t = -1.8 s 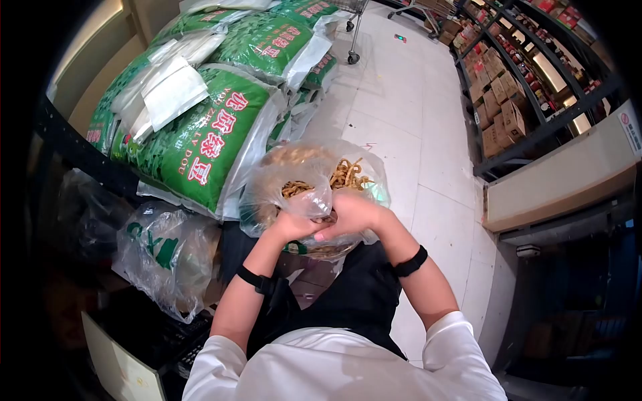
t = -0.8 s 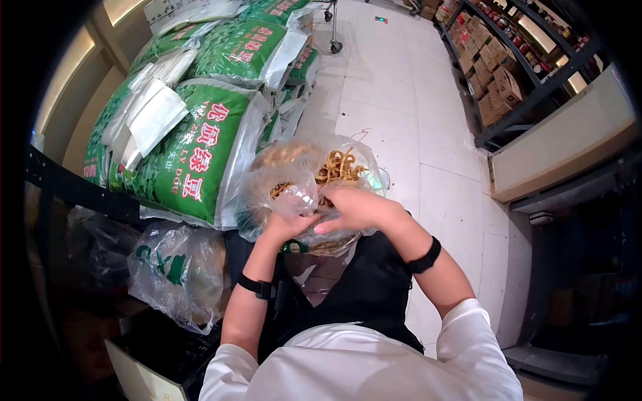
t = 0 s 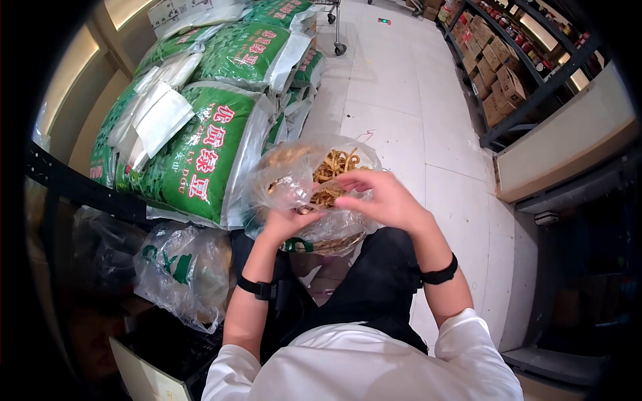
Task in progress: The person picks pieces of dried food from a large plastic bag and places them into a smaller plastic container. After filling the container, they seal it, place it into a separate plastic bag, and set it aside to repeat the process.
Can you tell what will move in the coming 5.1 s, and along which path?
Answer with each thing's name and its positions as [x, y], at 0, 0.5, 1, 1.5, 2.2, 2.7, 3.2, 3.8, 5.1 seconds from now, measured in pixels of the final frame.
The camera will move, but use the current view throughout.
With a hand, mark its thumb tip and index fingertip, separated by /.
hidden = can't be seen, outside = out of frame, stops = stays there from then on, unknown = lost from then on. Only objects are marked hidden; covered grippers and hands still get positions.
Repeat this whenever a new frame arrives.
small clear zip bag of dried food: [317, 198] [297, 191] [285, 193] [314, 219] [303, 193] [271, 192] [294, 194] [305, 194] [320, 198]
large clear plastic bag of dried food: [317, 186] [320, 186] [316, 213] [310, 202] [310, 202] [314, 194] [321, 196] stops
pinch of dried food strips: hidden hidden hidden hidden hidden hidden hidden [366, 178] [345, 189]
left hand: [323, 213]/[315, 184] [299, 206]/[285, 177] [277, 177]/[269, 167] [309, 228]/[307, 205] [298, 195]/[291, 176] [273, 192]/[257, 174] [288, 197]/[273, 169] [295, 199]/[297, 178] [324, 245]/[311, 153]
right hand: [337, 211]/[341, 188] [342, 184]/[348, 172] [373, 278]/[365, 274] [345, 232]/[341, 197] [320, 194]/[325, 165] [350, 189]/[357, 147] [334, 224]/[337, 192] [359, 179]/[365, 167] [344, 195]/[341, 186]

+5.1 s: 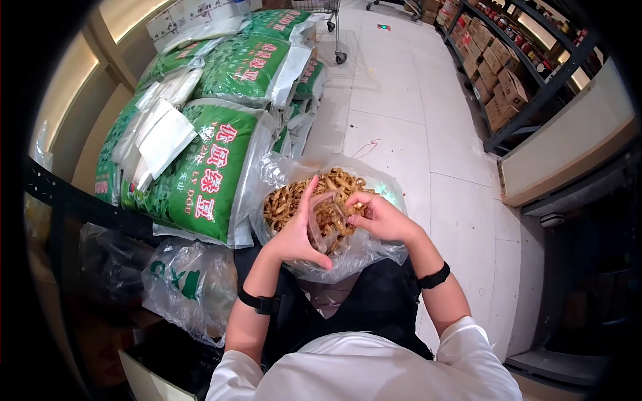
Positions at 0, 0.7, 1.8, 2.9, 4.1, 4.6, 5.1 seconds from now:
small clear zip bag of dried food: [325, 221] [323, 215] [295, 210] [323, 220] [324, 217] [313, 199] [312, 208]
bunch of long dried food strips: hidden hidden [379, 174] [340, 200] [327, 198] hidden hidden
left hand: [331, 268]/[315, 175] [341, 256]/[308, 173] [326, 234]/[270, 183] [353, 246]/[314, 183] [348, 237]/[315, 178] [334, 215]/[300, 173] [330, 215]/[301, 181]
right hand: [349, 215]/[346, 206] [351, 209]/[345, 202] [371, 177]/[371, 165] [344, 209]/[341, 188] [325, 205]/[324, 186] [327, 169]/[325, 159] [332, 216]/[326, 199]

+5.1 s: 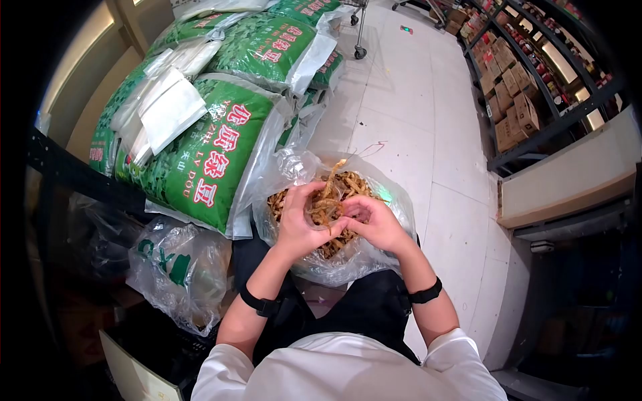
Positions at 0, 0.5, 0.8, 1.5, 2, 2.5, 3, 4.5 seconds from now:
small clear zip bag of dried food: [325, 211] [335, 219] [337, 227] [336, 222] [336, 231] [337, 221] [337, 230] [329, 192]
large clear plastic bag of dried food: [331, 214] [331, 214] [331, 214] [331, 214] [331, 214] [331, 214] [331, 214] [340, 173]
left hand: [344, 222]/[318, 182] [346, 241]/[332, 188] [353, 255]/[336, 184] [348, 254]/[323, 175] [351, 249]/[341, 184] [347, 241]/[330, 179] [348, 245]/[340, 187] [324, 217]/[326, 174]
right hand: [344, 221]/[340, 203] [363, 204]/[359, 182] [344, 216]/[351, 188] [357, 202]/[362, 194] [334, 230]/[332, 221] [345, 224]/[346, 205] [337, 217]/[334, 213] [345, 196]/[343, 186]

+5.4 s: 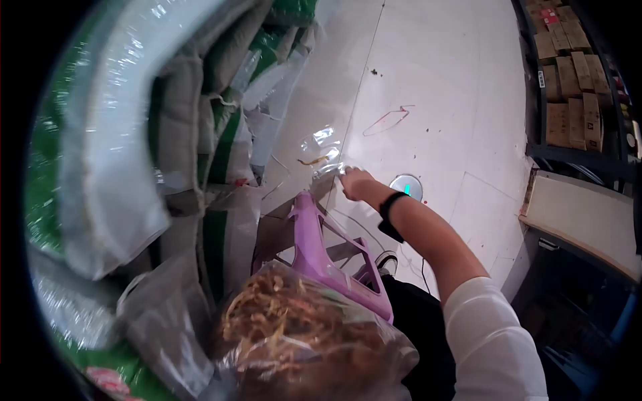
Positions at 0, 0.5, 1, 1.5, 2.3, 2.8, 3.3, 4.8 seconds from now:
large clear plastic bag of dried food: [301, 338] [300, 336] [315, 343] outside outside outside stops
single dried food strip: [313, 161] [313, 171] [370, 262] outside outside hidden hidden hidden
left hand: [215, 396]/[213, 383] [191, 379]/[188, 366] outside outside outside outside stops
right hand: [346, 189]/[345, 180] [325, 180]/[322, 171] [420, 220]/[413, 216] outside outside outside outside outside

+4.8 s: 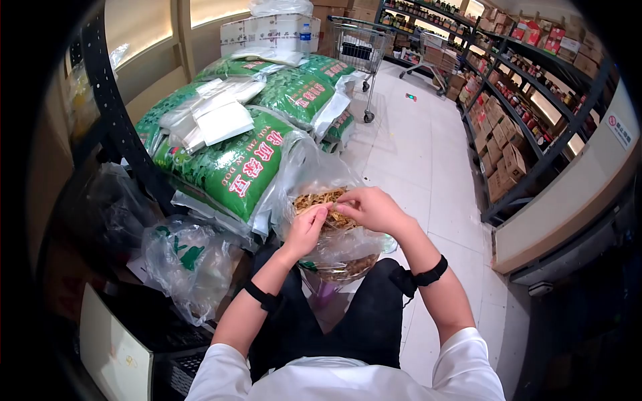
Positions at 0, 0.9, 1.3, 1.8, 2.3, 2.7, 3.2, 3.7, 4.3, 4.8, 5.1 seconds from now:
small clear zip bag of dried food: [336, 219] [322, 225] [329, 214] [331, 211] [335, 199] [338, 205] [337, 200] [336, 206] [337, 215] [333, 231] [330, 232]
left hand: [325, 207]/[330, 202] [335, 229]/[327, 199] [331, 222]/[325, 199] [328, 195]/[326, 184] [336, 200]/[333, 186] [336, 229]/[335, 208] [333, 231]/[333, 212] [327, 224]/[327, 207] [330, 234]/[322, 220] [338, 245]/[336, 224] [337, 244]/[337, 221]
right hand: [341, 210]/[342, 200] [330, 230]/[326, 216] [334, 210]/[335, 201] [344, 192]/[352, 191] [346, 175]/[348, 166] [350, 174]/[348, 175] [341, 189]/[344, 180] [335, 215]/[336, 198] [362, 190]/[366, 174] [331, 235]/[333, 214] [328, 253]/[329, 226]

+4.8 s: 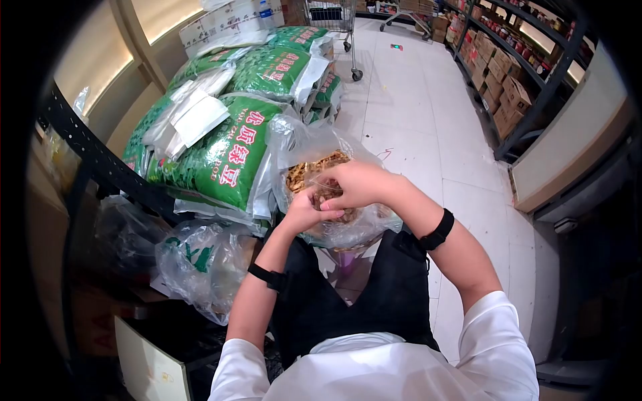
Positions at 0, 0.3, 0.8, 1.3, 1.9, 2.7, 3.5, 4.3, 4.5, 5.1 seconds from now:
left hand: [340, 213]/[334, 191] [339, 211]/[335, 187] [328, 190]/[328, 176] [324, 180]/[326, 175] [328, 183]/[331, 178] [325, 180]/[330, 178] [324, 185]/[317, 178] [326, 184]/[321, 178] stops
right hand: [327, 204]/[325, 181] [329, 224]/[325, 195] [331, 175]/[330, 154] [343, 174]/[345, 168] [336, 183]/[338, 170] [346, 190]/[354, 182] [338, 183]/[340, 175] [340, 186]/[340, 175] [342, 188]/[345, 179] [345, 187]/[348, 182]

